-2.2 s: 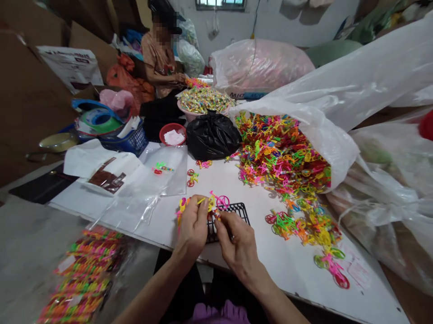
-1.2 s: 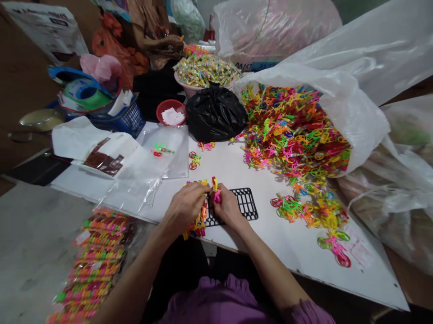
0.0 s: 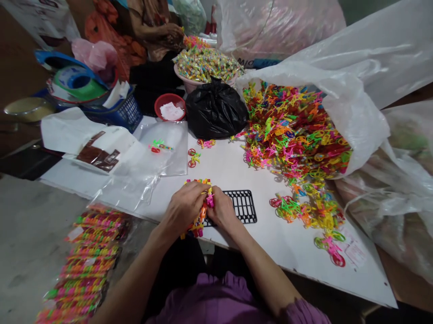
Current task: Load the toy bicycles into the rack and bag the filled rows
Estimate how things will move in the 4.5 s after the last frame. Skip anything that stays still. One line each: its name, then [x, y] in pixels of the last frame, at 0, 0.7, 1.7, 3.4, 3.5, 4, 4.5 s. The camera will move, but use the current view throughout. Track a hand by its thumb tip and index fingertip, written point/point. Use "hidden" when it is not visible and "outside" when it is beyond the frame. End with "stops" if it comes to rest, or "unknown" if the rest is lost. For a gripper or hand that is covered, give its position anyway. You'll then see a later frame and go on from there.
black plastic slotted rack: [221, 209] [222, 214] [222, 212] [215, 194] [213, 192] [213, 195] [216, 210]
orange toy bicycle with magenta wheel: hidden hidden hidden [218, 197] [209, 198] [203, 200] hidden
left hand: [203, 193]/[211, 188] [210, 196]/[214, 193] [200, 201]/[211, 195] [193, 209]/[194, 201] [201, 211]/[204, 202] [204, 213]/[209, 209] [189, 195]/[195, 189]
right hand: [208, 201]/[208, 195] [212, 199]/[209, 197] [234, 161]/[231, 161] [207, 203]/[204, 203] [204, 204]/[202, 205] [206, 212]/[202, 212] [210, 200]/[206, 195]

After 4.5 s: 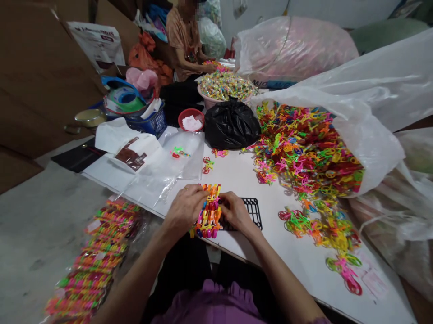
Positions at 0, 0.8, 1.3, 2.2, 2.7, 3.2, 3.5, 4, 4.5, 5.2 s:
pink toy bicycle with green and red wheels: hidden hidden hidden [239, 182] [235, 183] [234, 195] [228, 200] [223, 205] [225, 198] hidden
left hand: [204, 196]/[209, 192] [189, 198]/[194, 188] [198, 202]/[202, 193] [212, 204]/[209, 201] [215, 205]/[214, 199] [221, 202]/[227, 199] [230, 207]/[229, 196] [220, 197]/[226, 193] [229, 202]/[230, 196] [221, 199]/[224, 199]
right hand: [220, 205]/[217, 199] [213, 202]/[212, 204] [232, 187]/[228, 183] [246, 188]/[244, 187] [241, 188]/[243, 188] [224, 202]/[224, 204] [226, 206]/[222, 204] [221, 206]/[218, 206] [224, 204]/[220, 202] [252, 175]/[250, 176]

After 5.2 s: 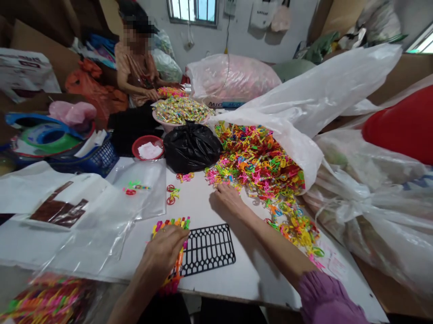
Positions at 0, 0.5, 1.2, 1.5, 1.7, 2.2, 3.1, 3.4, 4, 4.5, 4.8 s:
black plastic slotted rack: [196, 251] [195, 244] [186, 237] [189, 234] [187, 232] [191, 243] [195, 244] [192, 251] stops
pink toy bicycle with green wheel: hidden [216, 196] [212, 224] [199, 233] [192, 238] [187, 248] hidden hidden hidden hidden hidden
toy bicycle with blue and yellow wheels: hidden hidden hidden hidden hidden hidden [200, 201] [206, 211] [196, 230] [195, 227] [198, 225]
left hand: [185, 234]/[189, 232] [185, 227]/[188, 224] [197, 228]/[194, 205] [181, 249]/[186, 238] [188, 253]/[190, 240] [184, 263]/[190, 256] [188, 267]/[193, 260] [191, 223]/[183, 201] [201, 235]/[203, 221] [201, 233]/[196, 223] [205, 232]/[200, 228]
right hand: [219, 194]/[218, 194] [220, 202]/[222, 201] [203, 233]/[210, 231] unknown

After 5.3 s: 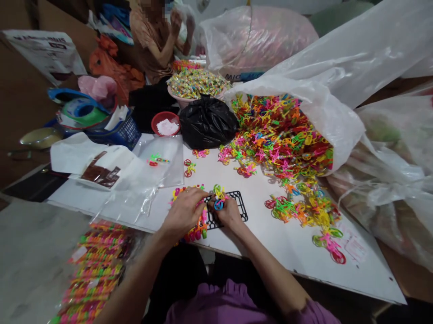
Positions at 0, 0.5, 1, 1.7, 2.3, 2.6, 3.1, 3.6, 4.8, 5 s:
toy bicycle with blue and yellow wheels: [219, 198] [207, 198] hidden hidden hidden hidden hidden hidden hidden hidden
pink toy bicycle with red and yellow wheels: hidden hidden hidden [221, 172] [234, 170] [231, 181] [226, 214] [224, 201] [222, 211] [226, 204]
left hand: [204, 198]/[209, 193] [209, 196]/[210, 192] [210, 198]/[212, 198] [208, 199]/[212, 197] [194, 201]/[190, 201] [196, 201]/[194, 196] [199, 203]/[198, 192] [203, 198]/[202, 195] [231, 213]/[227, 188] [217, 209]/[207, 180]
right hand: [212, 200]/[211, 198] [211, 201]/[206, 196] [229, 172]/[229, 171] [225, 185]/[222, 183] [233, 176]/[236, 176] [223, 194]/[224, 193] [218, 217]/[217, 215] [211, 206]/[210, 201] [219, 236]/[225, 236] [219, 224]/[224, 224]

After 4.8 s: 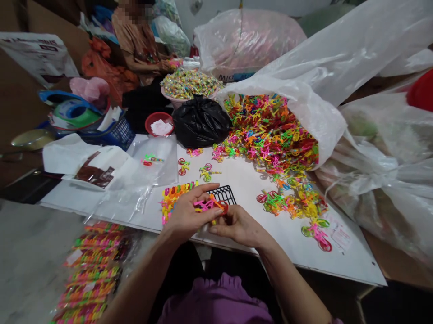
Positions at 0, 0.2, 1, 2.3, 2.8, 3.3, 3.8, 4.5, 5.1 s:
pink toy bicycle with red and yellow wheels: [211, 206] [214, 200] [199, 213] hidden hidden hidden hidden hidden hidden
green toy bicycle with yellow and magenta wheels: [206, 172] [206, 172] [206, 172] [212, 182] [208, 184] [207, 187] [206, 192] hidden hidden
bright pink toy bicycle: hidden hidden hidden [217, 152] [217, 152] [217, 152] [217, 152] [218, 153] [205, 206]
left hand: [219, 207]/[217, 185] [205, 204]/[197, 177] [201, 223]/[204, 221] [213, 187]/[205, 192] [208, 189]/[200, 200] [198, 188]/[204, 186] [205, 190]/[209, 187] [203, 189]/[206, 189] [199, 205]/[201, 196]
right hand: [209, 229]/[215, 230] [208, 218]/[214, 219] [205, 223]/[203, 222] [216, 190]/[215, 191] [211, 193]/[211, 194] [207, 193]/[204, 192] [206, 195]/[202, 193] [222, 157]/[222, 156] [207, 215]/[204, 213]

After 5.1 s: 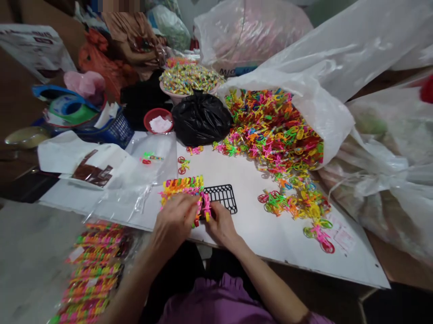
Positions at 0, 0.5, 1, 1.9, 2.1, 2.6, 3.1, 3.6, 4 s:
black plastic slotted rack: [204, 202] [202, 203] [205, 204] [199, 215] [196, 212] [197, 214] [197, 215] [197, 209] [200, 209]
pink toy bicycle with lime and red wheels: [220, 147] [220, 147] [217, 154] [204, 174] [204, 175] [197, 177] [214, 192] [203, 192] hidden
left hand: [200, 205]/[202, 197] [203, 219]/[209, 218] [204, 192]/[209, 192] [199, 200]/[203, 200] [199, 198]/[202, 198] [210, 181]/[207, 178] [198, 199]/[203, 196] [204, 197]/[206, 198] [203, 198]/[206, 199]
right hand: [209, 215]/[205, 214] [211, 214]/[209, 215] [221, 157]/[221, 155] [211, 163]/[210, 163] [213, 172]/[213, 171] [203, 195]/[210, 194] [207, 198]/[208, 198] [206, 203]/[203, 200] [224, 157]/[223, 158]

